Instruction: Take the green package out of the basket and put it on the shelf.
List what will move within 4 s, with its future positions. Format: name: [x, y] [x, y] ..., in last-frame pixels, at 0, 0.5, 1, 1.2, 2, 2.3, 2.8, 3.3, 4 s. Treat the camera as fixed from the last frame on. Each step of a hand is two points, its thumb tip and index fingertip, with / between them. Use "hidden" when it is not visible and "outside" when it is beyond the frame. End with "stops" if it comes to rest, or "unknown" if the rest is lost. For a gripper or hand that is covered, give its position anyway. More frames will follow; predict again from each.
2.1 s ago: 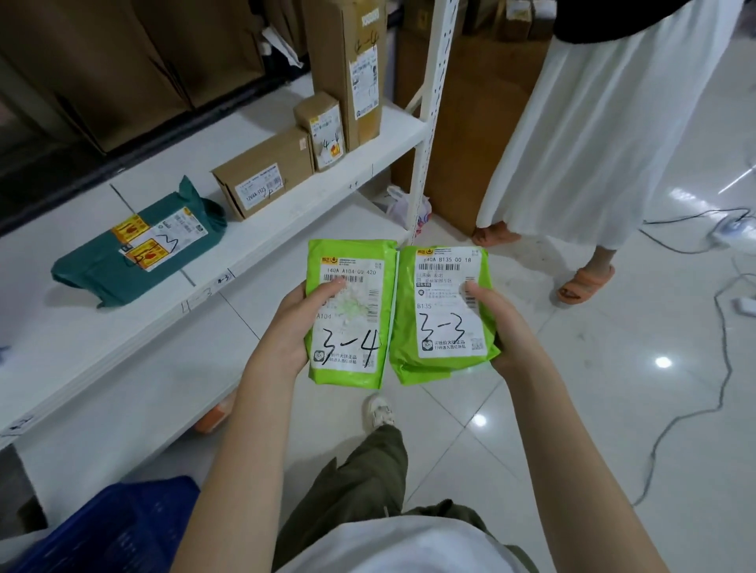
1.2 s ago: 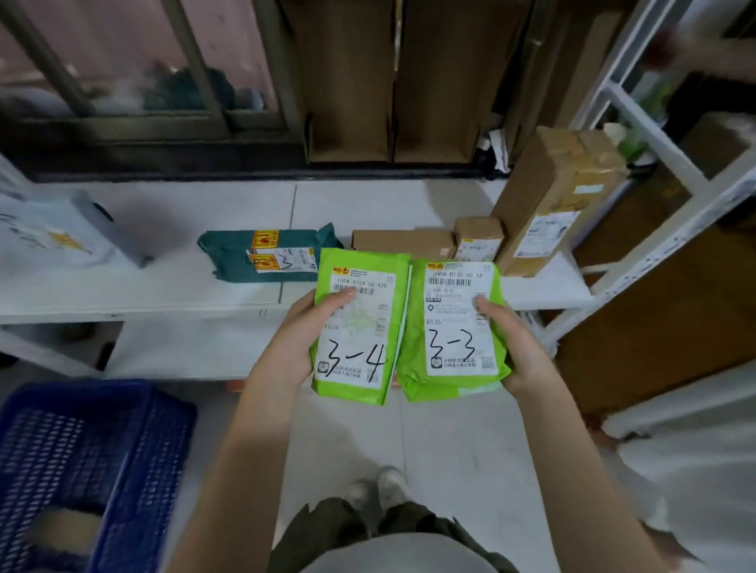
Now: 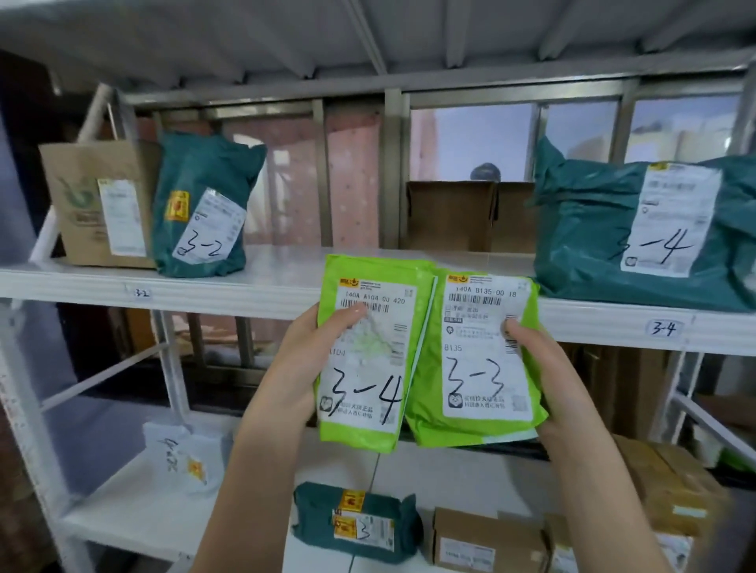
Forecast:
green package marked 3-4: [371, 351] [340, 358] [345, 353] [354, 352] [533, 375] [689, 412] outside outside outside
green package marked 3-3: [477, 358] [430, 253] [417, 266] stops
left hand: [363, 309]/[370, 303] [332, 315]/[341, 308] [336, 308]/[343, 303] [348, 310]/[354, 305] [532, 334]/[535, 326] [685, 364]/[693, 359] outside outside outside
right hand: [499, 324]/[482, 313] [444, 232]/[439, 231] [426, 261]/[438, 264] [441, 252]/[457, 252] [556, 354]/[557, 340] [728, 395]/[721, 380] outside outside outside

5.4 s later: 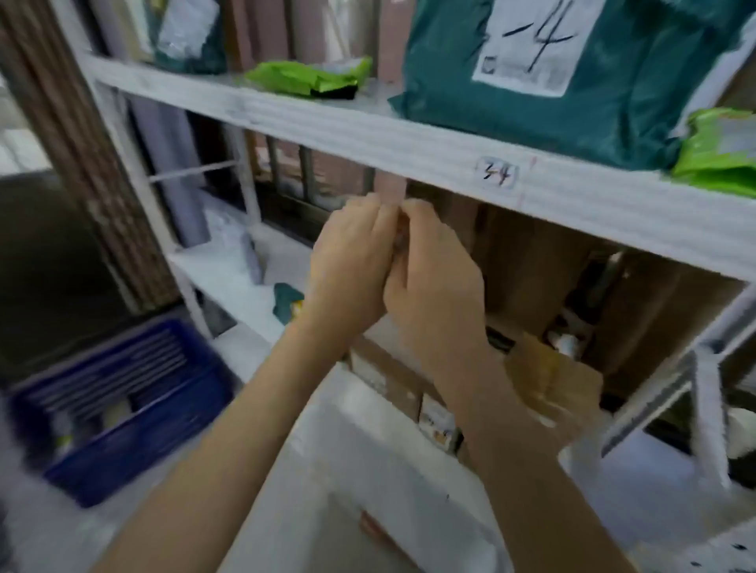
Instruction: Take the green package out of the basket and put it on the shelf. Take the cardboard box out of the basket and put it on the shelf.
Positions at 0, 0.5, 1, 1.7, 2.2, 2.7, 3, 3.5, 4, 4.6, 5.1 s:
long cardboard box: [116, 413] [116, 413] [116, 413] [116, 413] [116, 413] [116, 413] [116, 413] [116, 413] [121, 405] [89, 377] [76, 354]
left hand: [400, 245]/[400, 242] [123, 527]/[100, 509] outside [16, 442]/outside [3, 394]/[1, 403] [22, 364]/[16, 374] [62, 396]/[58, 404] [116, 436]/[106, 440] [119, 417]/[125, 420] [87, 386]/[88, 392] [67, 360]/[70, 371]
right hand: [401, 234]/[397, 202] [192, 457]/[203, 419] [108, 549]/[134, 510] [97, 417]/[112, 390] [63, 364]/[90, 352] [67, 339]/[89, 339] [90, 368]/[99, 370] [122, 415]/[139, 413] [122, 420]/[154, 409] [90, 382]/[109, 386] [82, 360]/[98, 362]

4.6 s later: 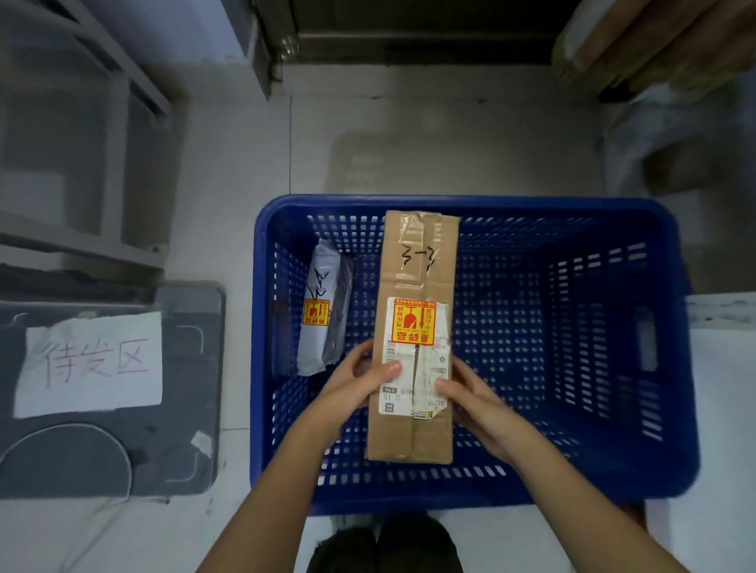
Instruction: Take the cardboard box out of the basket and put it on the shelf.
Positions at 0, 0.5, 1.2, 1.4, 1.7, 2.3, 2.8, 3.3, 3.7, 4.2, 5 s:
long cardboard box: [413, 337] [482, 437] hidden hidden hidden hidden hidden hidden hidden hidden hidden
left hand: [401, 367]/[388, 343] [464, 511]/[419, 436] unknown
right hand: [420, 388]/[428, 356] [495, 496]/[494, 430] unknown

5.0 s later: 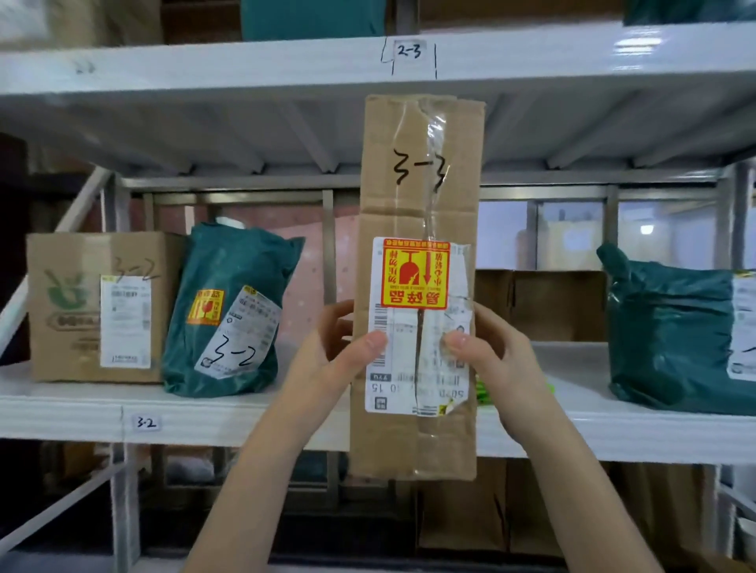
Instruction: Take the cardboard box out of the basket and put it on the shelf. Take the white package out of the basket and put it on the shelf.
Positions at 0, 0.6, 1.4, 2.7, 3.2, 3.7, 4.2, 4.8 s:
long cardboard box: [418, 287] [404, 273] [395, 290] hidden hidden hidden hidden hidden
left hand: [390, 344]/[377, 301] [388, 316]/[373, 283] [384, 338]/[374, 311] outside unknown
right hand: [449, 343]/[434, 301] [418, 316]/[420, 280] [411, 351]/[410, 326] outside unknown

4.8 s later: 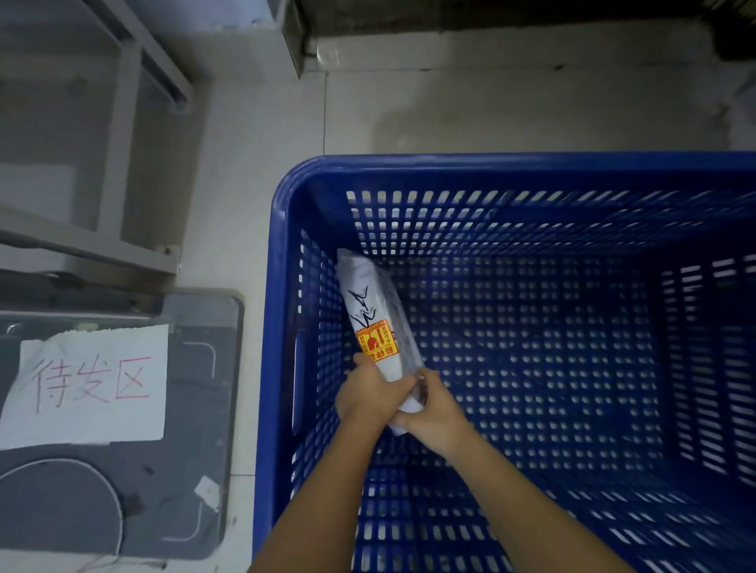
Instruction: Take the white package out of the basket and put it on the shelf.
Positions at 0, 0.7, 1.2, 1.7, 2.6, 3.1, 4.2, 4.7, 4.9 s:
white package with fragile stickers: [380, 337] [442, 365] [473, 364] [510, 442] hidden hidden hidden hidden hidden
left hand: [411, 373]/[374, 367] [422, 373]/[394, 374] [505, 469]/[471, 383] [363, 363]/[422, 360] unknown
right hand: [378, 415]/[402, 379] [501, 445]/[478, 397] [642, 409]/[553, 442] outside/[690, 442] unknown

